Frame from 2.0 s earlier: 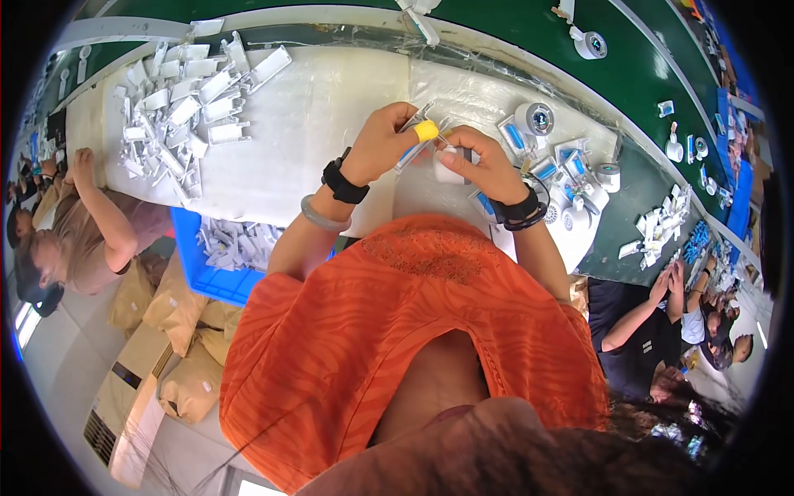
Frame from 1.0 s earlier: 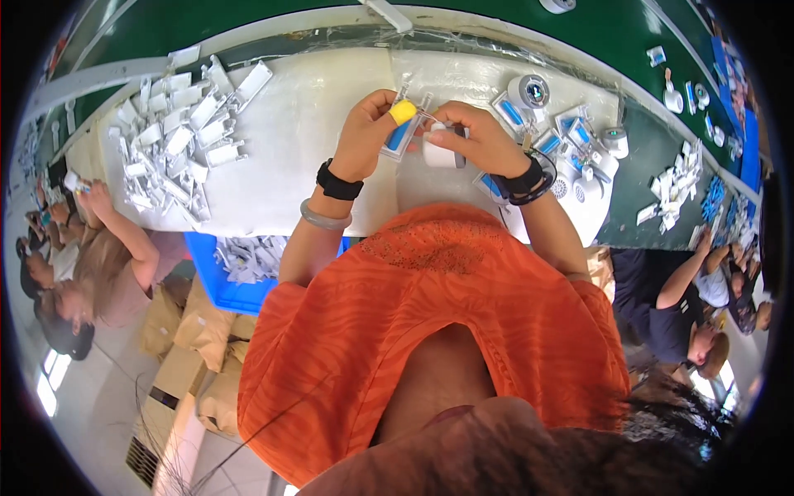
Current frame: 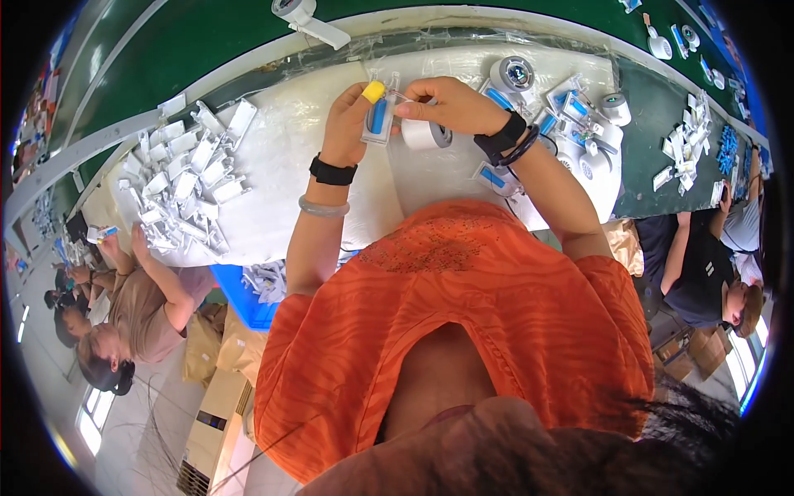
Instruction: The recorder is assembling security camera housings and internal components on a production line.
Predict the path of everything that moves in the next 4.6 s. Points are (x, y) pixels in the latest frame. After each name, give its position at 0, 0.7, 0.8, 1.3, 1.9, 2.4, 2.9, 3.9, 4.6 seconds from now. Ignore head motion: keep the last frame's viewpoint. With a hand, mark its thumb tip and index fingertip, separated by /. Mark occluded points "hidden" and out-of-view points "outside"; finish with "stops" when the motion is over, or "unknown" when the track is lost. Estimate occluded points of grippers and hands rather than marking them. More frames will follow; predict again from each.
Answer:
white round-head device with wired blue-battery housing: (408, 126) outside outside outside hidden hidden hidden hidden hidden
white round-head device with wired blue-battery housing: hidden outside outside (383, 20) (371, 157) (357, 147) (357, 147) (358, 143) (364, 143)
left hand: (372, 89)/(383, 86) outside outside (346, 51)/outside (365, 154)/(354, 114) (360, 137)/(371, 116) (367, 153)/(377, 123) (381, 158)/(383, 127) (379, 154)/(387, 131)
right hand: (397, 114)/(410, 120) outside outside (387, 6)/(398, 18) (397, 162)/(393, 153) (394, 132)/(396, 121) (394, 147)/(392, 139) (399, 148)/(394, 139) (401, 150)/(399, 142)

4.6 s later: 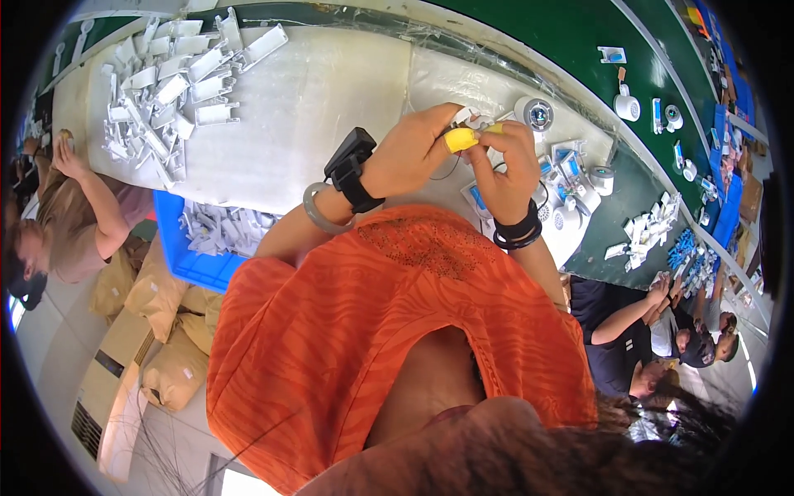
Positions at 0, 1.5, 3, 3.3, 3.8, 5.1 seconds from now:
white round-head device with wired blue-battery housing: (465, 124) (455, 110) (498, 40) outside outside outside
white round-head device with wired blue-battery housing: (623, 91) (623, 91) (623, 91) (623, 91) (579, 31) (479, 124)
left hand: (455, 139)/(469, 122) (468, 118)/(463, 108) (539, 34)/(528, 29) outside (520, 7)/outside (468, 134)/(489, 109)
right hand: (471, 144)/(479, 137) (502, 118)/(528, 85) (571, 54)/(591, 32) (580, 10)/(599, 6) (585, 12)/(579, 17) (498, 145)/(503, 137)

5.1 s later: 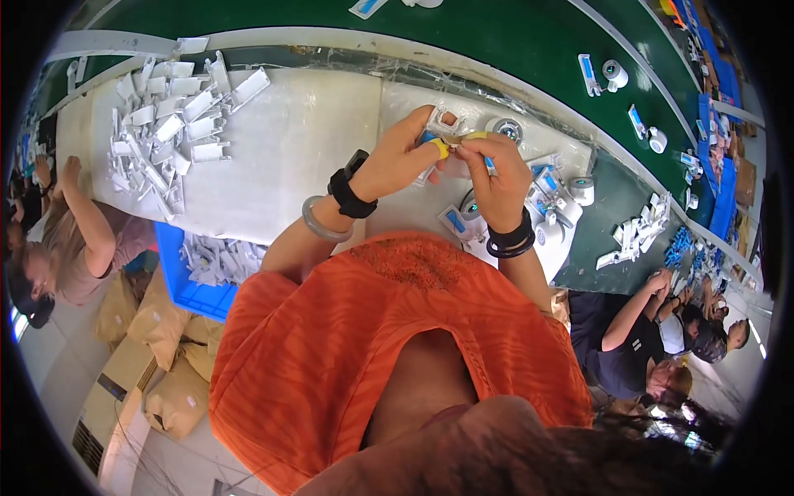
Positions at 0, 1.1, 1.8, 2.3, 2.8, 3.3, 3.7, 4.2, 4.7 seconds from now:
white round-head device with wired blue-battery housing: (447, 136) (452, 129) (447, 141) (443, 152) (440, 154) (439, 151) (463, 129) (483, 114) (496, 103)
left hand: (436, 146)/(454, 122) (446, 147)/(458, 122) (434, 152)/(454, 132) (437, 168)/(447, 147) (432, 172)/(439, 154) (428, 165)/(438, 153) (459, 150)/(462, 131) (453, 129)/(452, 123) (470, 120)/(470, 109)
right hand: (464, 153)/(466, 144) (461, 149)/(463, 140) (455, 159)/(458, 152) (450, 168)/(451, 163) (447, 172)/(448, 168) (443, 171)/(443, 164) (472, 137)/(474, 107) (501, 122)/(525, 89) (515, 112)/(537, 76)

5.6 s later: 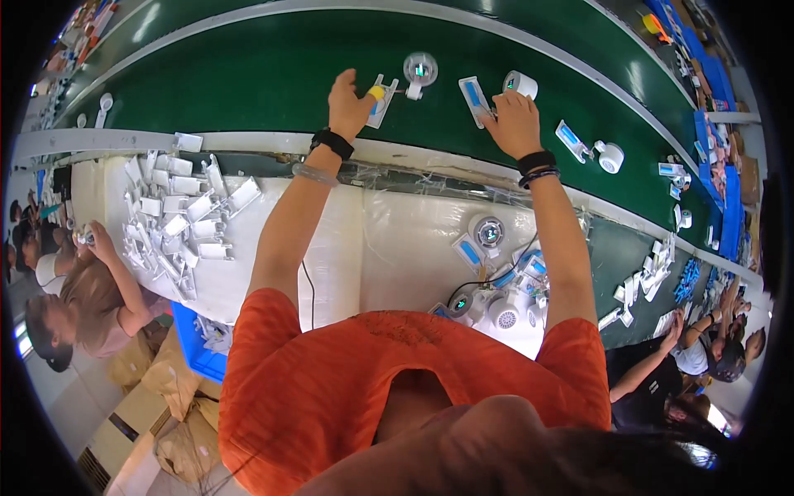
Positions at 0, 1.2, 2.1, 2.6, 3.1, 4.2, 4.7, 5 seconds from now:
white round-head device with wired blue-battery housing: (501, 94) (410, 284) (397, 253) (402, 251) (404, 251) (405, 253) stops
left hand: (376, 96)/(363, 82) (386, 309)/(397, 280) (376, 274)/(388, 250) (381, 288)/(390, 260) stops
right hand: (484, 116)/(493, 99) (409, 314)/(398, 305) (396, 278)/(399, 273) (397, 279)/(395, 275) stops

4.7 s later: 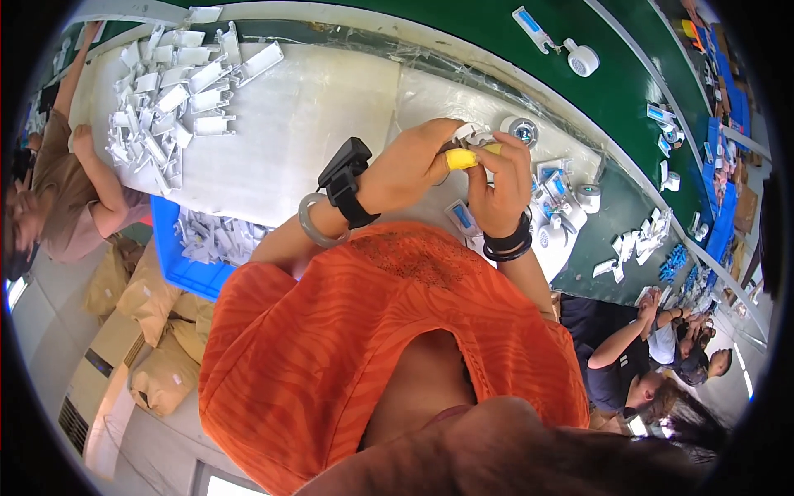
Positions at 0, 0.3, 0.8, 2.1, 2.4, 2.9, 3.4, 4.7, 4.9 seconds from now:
white round-head device with wired blue-battery housing: (470, 138) (472, 142) (470, 144) (458, 115) (458, 116) (456, 116) (453, 123) outside outside
white round-head device with wired blue-battery housing: (562, 47) (562, 47) (562, 47) (562, 47) (562, 47) (562, 47) (562, 47) outside outside
left hand: (456, 158)/(465, 136) (454, 154)/(468, 131) (447, 157)/(456, 142) (469, 129)/(466, 118) (469, 132)/(466, 121) (462, 131)/(463, 120) (459, 145)/(461, 134) outside outside
right hand: (467, 160)/(473, 151) (468, 161)/(473, 152) (463, 162)/(466, 154) (505, 132)/(535, 93) (506, 132)/(535, 94) (504, 131)/(528, 91) (502, 143)/(526, 102) outside outside

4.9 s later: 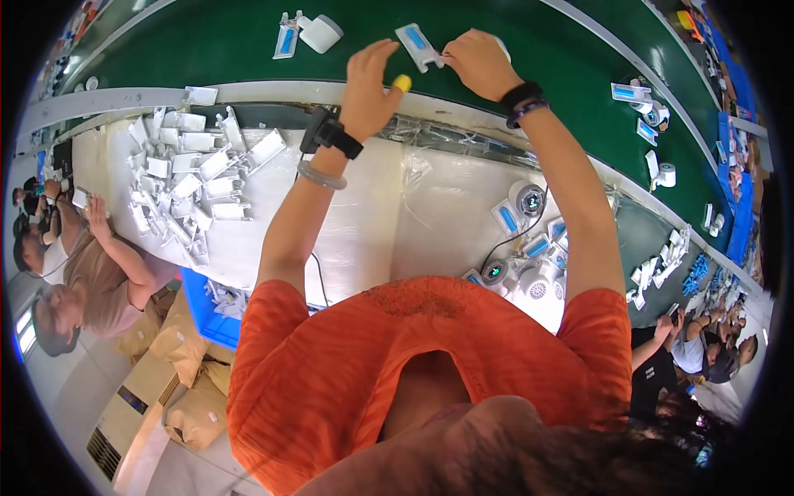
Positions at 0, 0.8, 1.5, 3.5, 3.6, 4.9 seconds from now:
white round-head device with wired blue-battery housing: (449, 51) (407, 329) (415, 323) (406, 305) (405, 305) (397, 319)
left hand: (397, 84)/(396, 45) (426, 288)/(434, 252) (423, 266)/(443, 237) (433, 275)/(448, 252) (433, 276)/(448, 253) (428, 296)/(446, 270)
right hand: (447, 60)/(450, 58) (439, 283)/(444, 275) (451, 266)/(454, 262) (443, 273)/(438, 272) (442, 274)/(438, 273) (442, 288)/(432, 291)

